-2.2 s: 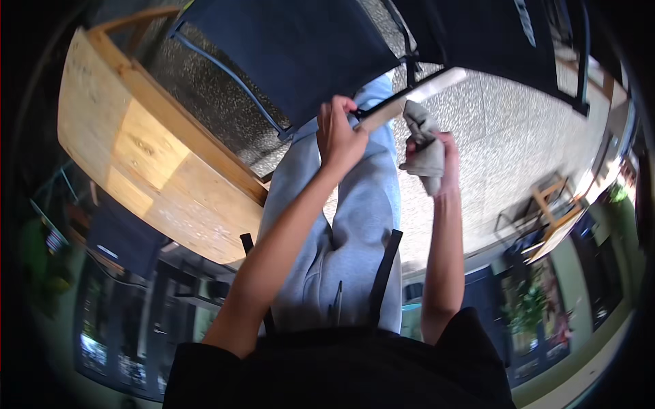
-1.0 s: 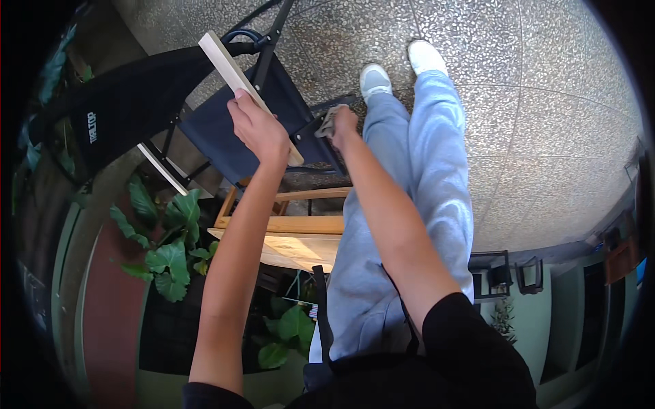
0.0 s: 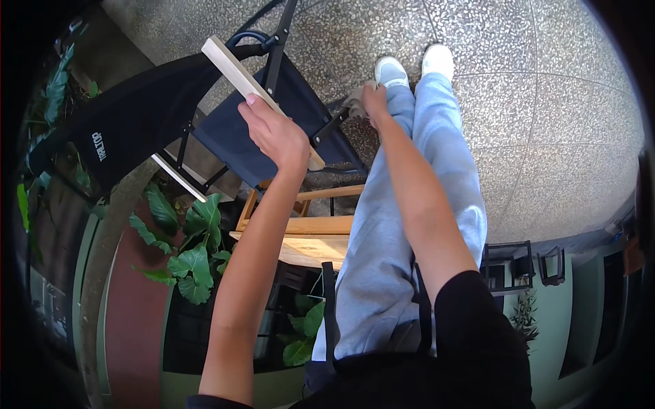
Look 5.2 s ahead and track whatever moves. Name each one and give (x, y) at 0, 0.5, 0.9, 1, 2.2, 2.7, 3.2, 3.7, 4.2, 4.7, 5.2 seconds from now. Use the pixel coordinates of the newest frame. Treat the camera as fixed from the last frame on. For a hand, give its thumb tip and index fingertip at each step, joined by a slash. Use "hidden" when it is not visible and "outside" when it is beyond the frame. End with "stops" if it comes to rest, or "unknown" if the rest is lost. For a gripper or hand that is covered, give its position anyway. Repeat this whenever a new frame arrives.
grey cleaning cloth: (355, 103) (328, 142) (362, 134) (352, 137) (337, 136) (352, 131) (353, 121) (377, 110) (340, 150) (372, 107) (337, 152)
left hand: (249, 97)/(268, 103) (254, 94)/(271, 103) (256, 92)/(277, 104) (253, 93)/(273, 104) (252, 94)/(273, 105) (247, 99)/(269, 109) (255, 90)/(276, 100) (260, 89)/(281, 99) (255, 94)/(273, 104) (256, 92)/(276, 103) (251, 97)/(271, 107)
right hand: (366, 85)/(369, 90) (330, 152)/(321, 128) (362, 118)/(359, 106) (351, 122)/(349, 108) (348, 147)/(334, 119) (355, 120)/(347, 108) (354, 115)/(339, 107) (369, 93)/(367, 90) (336, 139)/(317, 133) (365, 88)/(363, 89) (345, 144)/(329, 119)

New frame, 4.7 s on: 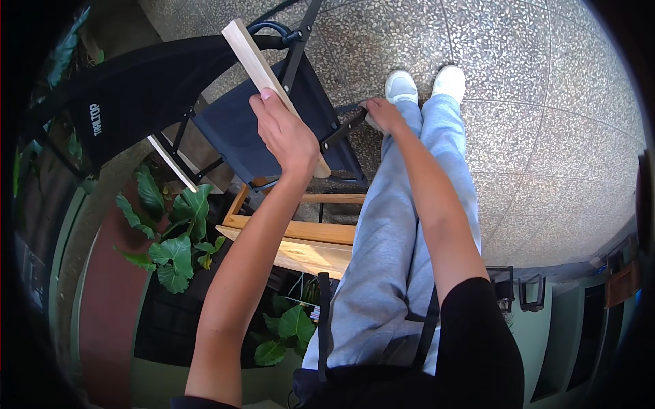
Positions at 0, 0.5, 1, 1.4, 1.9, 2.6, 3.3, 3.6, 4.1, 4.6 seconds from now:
grey cleaning cloth: (372, 120) (334, 163) (303, 104) (323, 86) (301, 50) (295, 64) (290, 39) (302, 29) (313, 38) (318, 53)
left hand: (263, 91)/(280, 104) (257, 95)/(275, 108) (258, 95)/(274, 108) (263, 96)/(279, 108) (266, 96)/(281, 109) (264, 101)/(281, 111) (269, 104)/(284, 114) stops
right hand: (367, 101)/(365, 101) (344, 155)/(331, 128) (309, 89)/(289, 68) (325, 78)/(307, 62) (309, 51)/(293, 41) (297, 66)/(285, 64) (291, 52)/(285, 41) (298, 28)/(292, 24) (312, 26)/(305, 31) (320, 33)/(311, 32)

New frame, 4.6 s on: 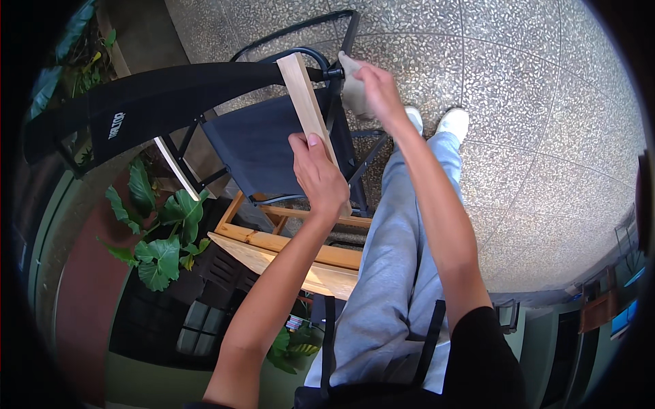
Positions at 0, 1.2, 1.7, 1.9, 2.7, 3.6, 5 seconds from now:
grey cleaning cloth: (353, 87) (375, 31) (353, 27) (354, 50) (353, 101) (346, 105) (347, 90)
left hand: (308, 136)/(317, 143) (320, 138)/(319, 137) (311, 145)/(308, 142) (306, 146)/(303, 142) (301, 146)/(303, 138) (304, 143)/(307, 138) (304, 138)/(309, 136)
right hand: (361, 68)/(349, 63) (375, 23)/(366, 19) (357, 25)/(347, 28) (360, 40)/(341, 33) (361, 88)/(353, 72) (352, 95)/(349, 74) (354, 90)/(349, 66)

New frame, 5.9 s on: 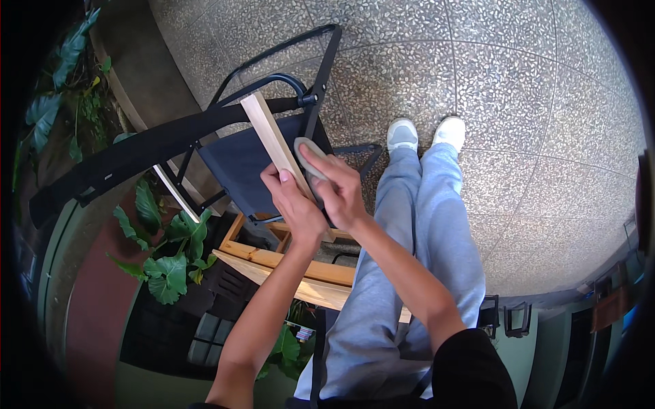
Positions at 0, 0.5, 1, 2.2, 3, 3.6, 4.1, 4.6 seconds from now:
grey cleaning cloth: (310, 164) (317, 181) (326, 189) (332, 121) (345, 71) (410, 150) (440, 268) outside
left hand: (280, 170)/(287, 164) (279, 171)/(281, 165) (279, 171)/(277, 165) (281, 171)/(284, 166) (286, 173)/(289, 163) (296, 167)/(298, 161) (315, 145)/(299, 141) (318, 225)/(321, 214)
right hand: (320, 181)/(305, 149) (329, 182)/(312, 156) (318, 161)/(310, 173) (343, 90)/(328, 100) (351, 53)/(340, 59) (415, 126)/(399, 134) (452, 263)/(431, 236) unknown

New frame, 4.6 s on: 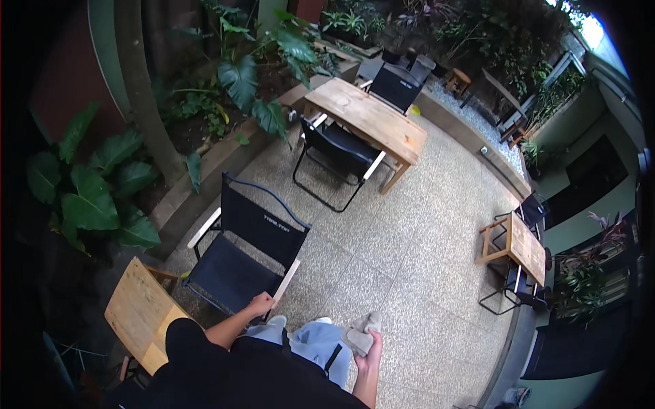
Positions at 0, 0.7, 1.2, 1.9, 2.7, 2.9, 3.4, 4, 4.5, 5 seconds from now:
grey cleaning cloth: (362, 334) (419, 236) (406, 162) (324, 104) (220, 116) (202, 142) (194, 154) (184, 143) (192, 192) (198, 240)
left hand: (275, 300)/(270, 301) (415, 224)/(410, 225) (400, 155)/(394, 148) (322, 110)/(316, 108) (220, 119)/(214, 118) (204, 143)/(197, 145) (199, 147)/(194, 166) (180, 147)/(180, 153) (250, 194)/(264, 194) (255, 210)/(272, 209)
right hand: (373, 330)/(370, 320) (429, 227)/(426, 222) (412, 164)/(411, 160) (330, 102)/(327, 98) (225, 110)/(220, 112) (203, 130)/(198, 134) (184, 149)/(182, 160) (176, 167)/(201, 160) (192, 200)/(191, 207) (201, 232)/(199, 245)

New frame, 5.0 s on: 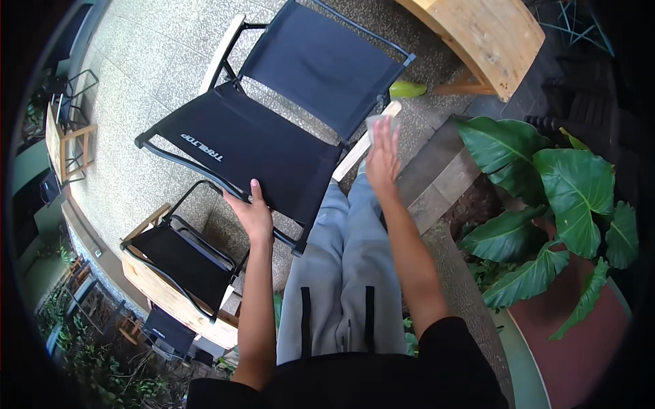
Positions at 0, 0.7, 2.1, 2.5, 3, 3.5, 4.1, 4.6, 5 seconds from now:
grey cleaning cloth: (381, 129) (381, 126) (393, 107) (346, 177) (399, 119) (351, 183) (366, 159) (396, 122) (365, 156)
left hand: (253, 180)/(230, 181) (236, 158)/(218, 170) (244, 165)/(226, 182) (251, 160)/(229, 178) stops
right hand: (377, 143)/(379, 120) (374, 144)/(374, 117) (385, 118)/(399, 98) (341, 194)/(345, 168) (387, 125)/(390, 101) (353, 182)/(354, 165) (356, 171)/(361, 147) (394, 134)/(401, 118) (355, 169)/(362, 145)

